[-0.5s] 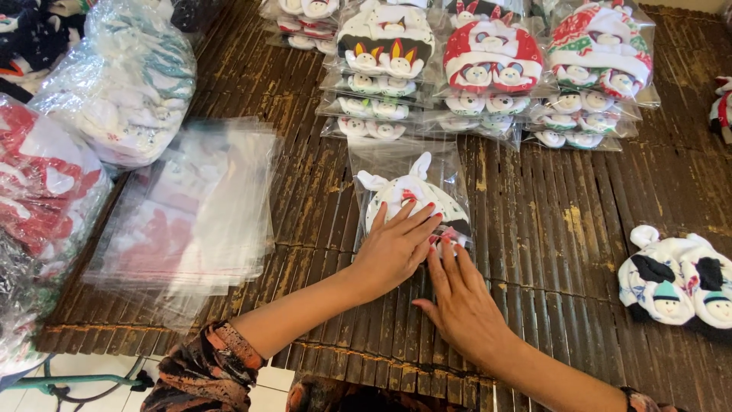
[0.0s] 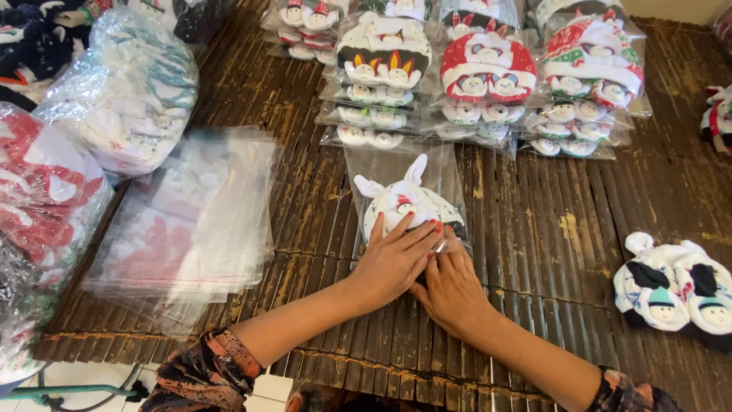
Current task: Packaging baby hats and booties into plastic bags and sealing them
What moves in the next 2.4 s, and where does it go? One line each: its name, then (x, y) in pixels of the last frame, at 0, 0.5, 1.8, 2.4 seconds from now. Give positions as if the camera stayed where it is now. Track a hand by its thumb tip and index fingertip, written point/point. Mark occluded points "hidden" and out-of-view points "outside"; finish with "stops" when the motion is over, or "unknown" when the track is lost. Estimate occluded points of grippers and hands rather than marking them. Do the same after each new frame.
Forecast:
clear plastic bag with white baby hat and booties: (408, 212) (409, 218) (412, 220) (421, 227)
left hand: (424, 260)/(438, 230) (387, 276)/(385, 219) (386, 261)/(394, 262) (423, 281)/(437, 244)
right hand: (411, 285)/(432, 252) (472, 273)/(464, 240) (467, 265)/(466, 266) (439, 327)/(422, 286)

